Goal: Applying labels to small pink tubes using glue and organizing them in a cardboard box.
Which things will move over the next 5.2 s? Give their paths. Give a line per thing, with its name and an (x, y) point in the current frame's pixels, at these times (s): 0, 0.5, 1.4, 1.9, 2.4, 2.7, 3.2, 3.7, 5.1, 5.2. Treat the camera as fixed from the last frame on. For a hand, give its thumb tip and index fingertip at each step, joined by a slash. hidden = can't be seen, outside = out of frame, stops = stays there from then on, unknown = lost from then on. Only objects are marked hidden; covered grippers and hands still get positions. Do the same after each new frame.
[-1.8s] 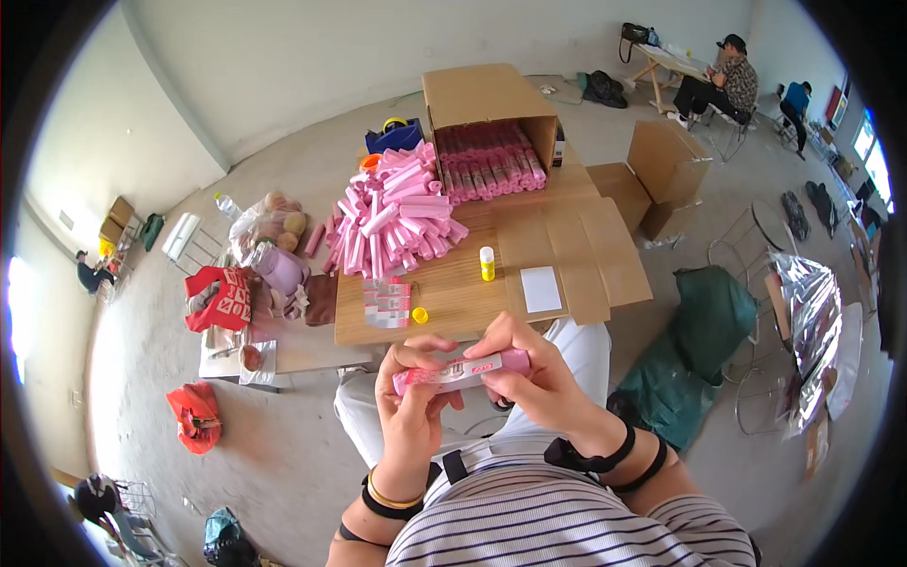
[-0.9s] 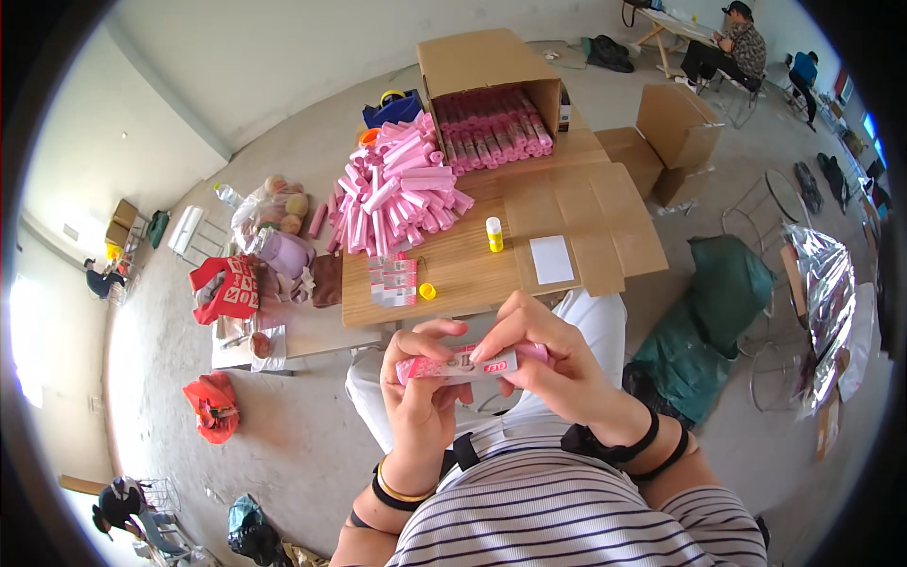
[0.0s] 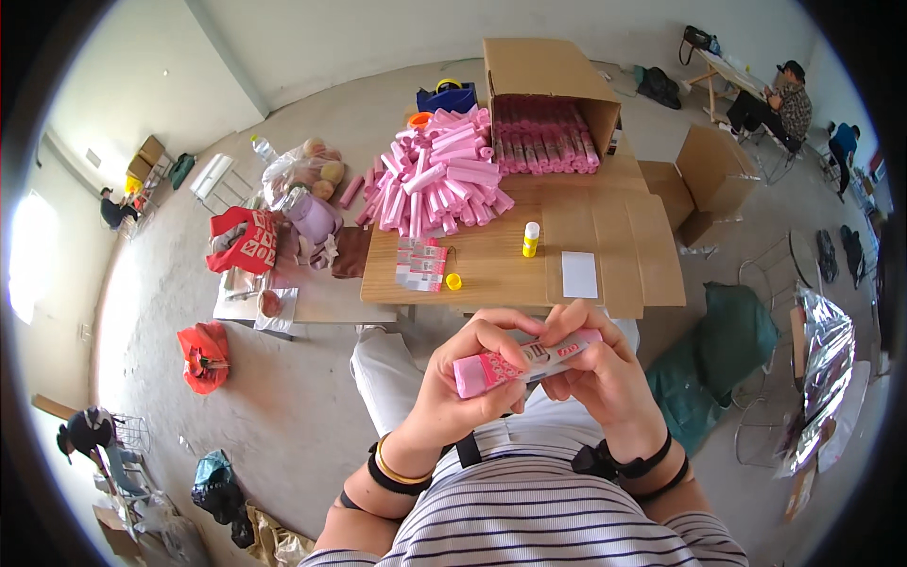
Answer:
pink tube with label: (527, 361) (519, 360) (518, 361) (513, 345) (500, 305) (476, 290) (470, 289) (480, 293) (479, 309) (485, 311)
yellow and white glue stick: (531, 240) (531, 240) (531, 240) (531, 240) (531, 240) (531, 240) (536, 242) (504, 294) (553, 279) (550, 275)
left hand: (521, 383)/(520, 367) (509, 374)/(506, 362) (496, 352)/(491, 343) (490, 343)/(455, 298) (449, 284)/(440, 244) (461, 281)/(481, 278) (449, 267)/(495, 269) (456, 269)/(501, 268) (452, 289)/(495, 274) (462, 299)/(501, 282)
right hand: (573, 357)/(556, 340) (569, 356)/(550, 343) (547, 376)/(541, 348) (538, 364)/(534, 338) (516, 334)/(528, 312) (498, 310)/(503, 307) (530, 252)/(537, 246) (488, 325)/(490, 287) (540, 312)/(537, 286) (524, 306)/(528, 286)

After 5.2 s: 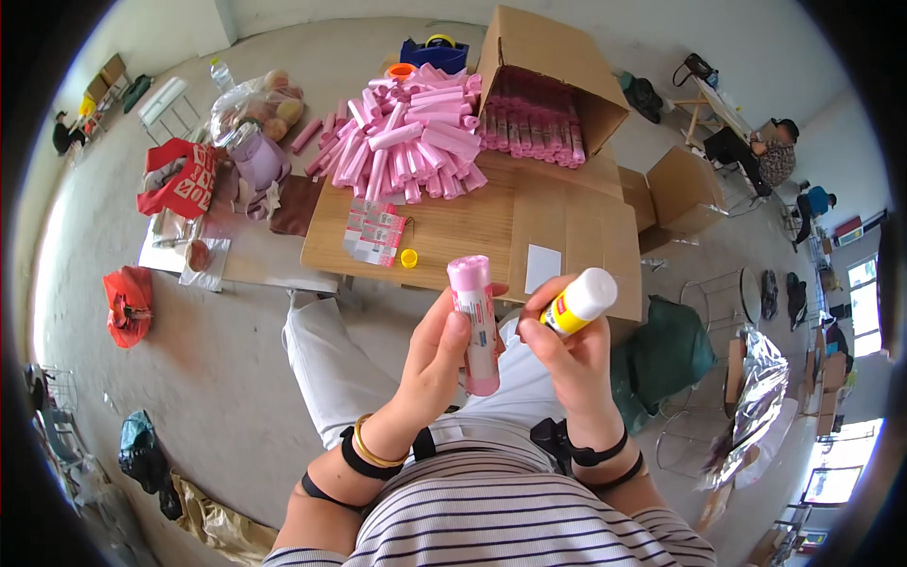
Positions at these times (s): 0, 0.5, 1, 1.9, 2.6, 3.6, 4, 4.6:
pink tube with label: (476, 325) (503, 349) (512, 363) (419, 307) (452, 287) (577, 176) (566, 138) (576, 140)
yellow and white glue stick: (574, 305) (599, 339) (628, 356) (631, 306) (513, 233) (496, 226) stops
left hand: (455, 309)/(494, 288) (509, 361)/(508, 324) (512, 365)/(524, 318) (443, 319)/(443, 273) (444, 270)/(459, 271) (370, 211)/(371, 206) (327, 225)/(327, 225) (321, 231)/(322, 233)
right hand: (526, 327)/(533, 303) (526, 352)/(535, 324) (558, 357)/(561, 338) (591, 300)/(588, 297) (490, 241)/(503, 236) (574, 189)/(582, 197) (543, 149)/(563, 132) (564, 147)/(576, 133)

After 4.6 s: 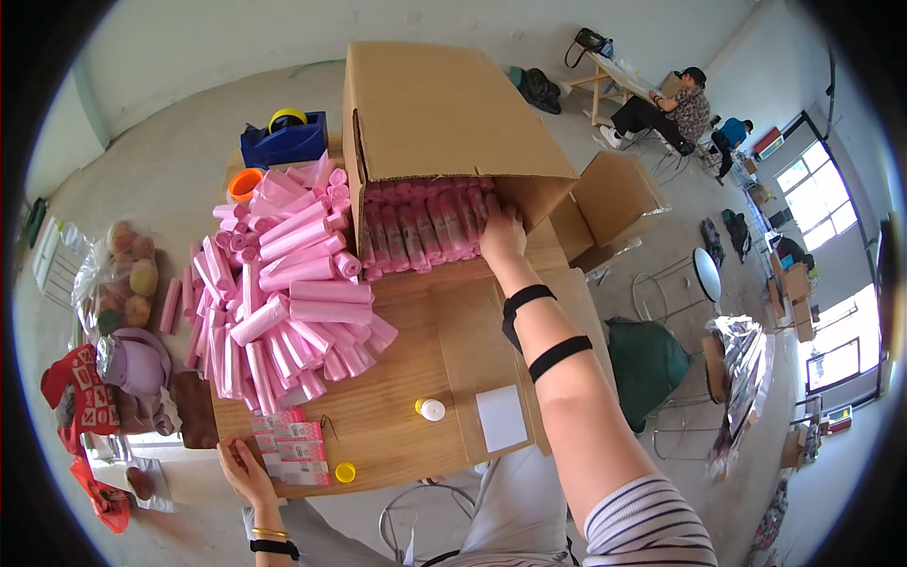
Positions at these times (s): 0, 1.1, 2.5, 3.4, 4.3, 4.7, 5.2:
right hand: (479, 221)/(491, 197) (440, 140)/(450, 122) (438, 155)/(445, 133) (488, 240)/(501, 220) (413, 157)/(422, 144) (450, 234)/(461, 209) (448, 243)/(463, 212)

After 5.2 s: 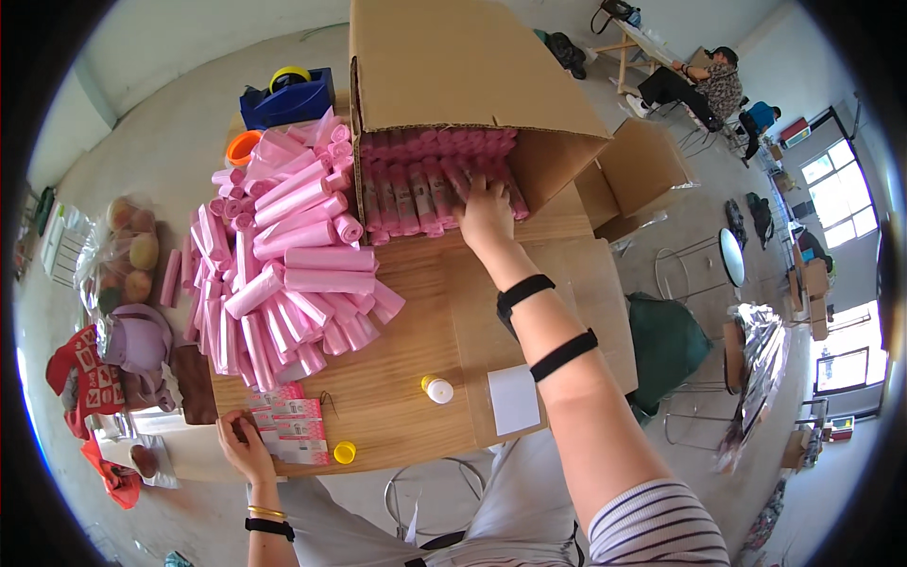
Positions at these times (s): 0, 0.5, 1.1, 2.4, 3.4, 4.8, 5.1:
right hand: (458, 206)/(475, 173) (379, 120)/(384, 104) (378, 121)/(383, 103) (467, 193)/(479, 172) (386, 156)/(392, 127) (368, 139)/(373, 119) (362, 139)/(370, 114)

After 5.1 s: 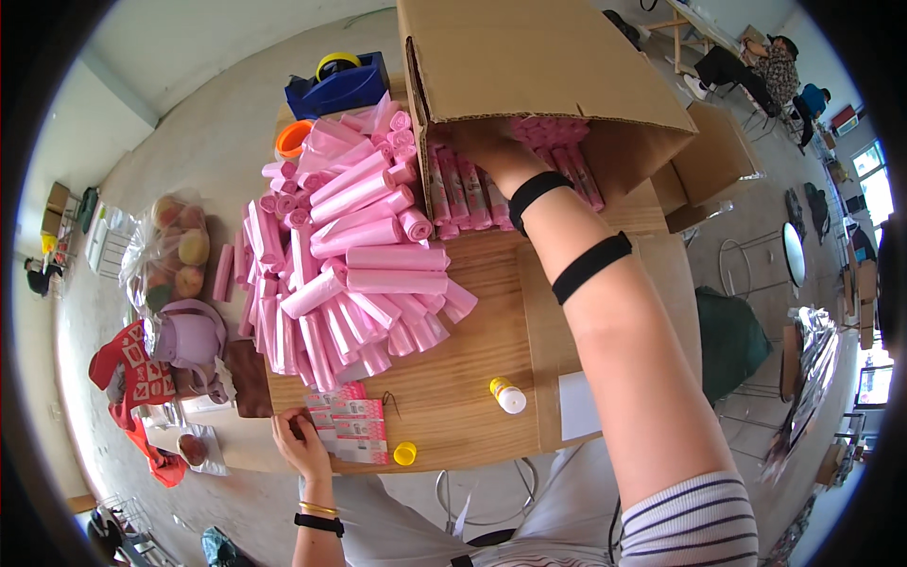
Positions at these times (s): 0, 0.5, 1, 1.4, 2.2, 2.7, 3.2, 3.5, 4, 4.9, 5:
right hand: (425, 122)/(432, 96) (555, 164)/(563, 151) (467, 206)/(482, 165) (495, 191)/(509, 162) (540, 105)/(549, 90) (490, 205)/(497, 172) (512, 78)/(523, 63) (491, 67)/(503, 54) (519, 80)/(530, 62) (483, 82)/(489, 62) (476, 79)/(483, 60)

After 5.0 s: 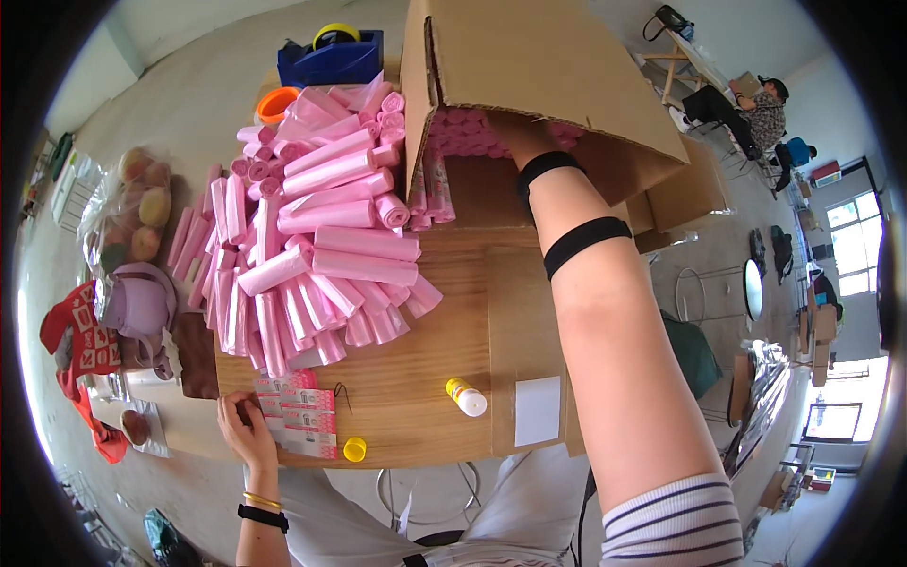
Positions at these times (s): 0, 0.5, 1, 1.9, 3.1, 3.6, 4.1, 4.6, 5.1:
bunch of labeled pink tubes: (536, 187) (538, 185) (501, 127) hidden hidden hidden hidden hidden hidden
pink tube with label: (439, 189) (439, 189) (439, 189) (439, 189) (470, 142) hidden hidden hidden hidden
pink tube with label: hidden hidden hidden hidden (442, 192) (442, 192) (442, 192) (442, 192) (469, 173)
right hand: (475, 75)/(485, 58) (537, 188)/(554, 168) (469, 133)/(483, 95) (544, 200)/(562, 173) (445, 158)/(464, 138) (416, 49)/(426, 38) (417, 111)/(411, 105) (436, 158)/(441, 145) (466, 184)/(485, 178)

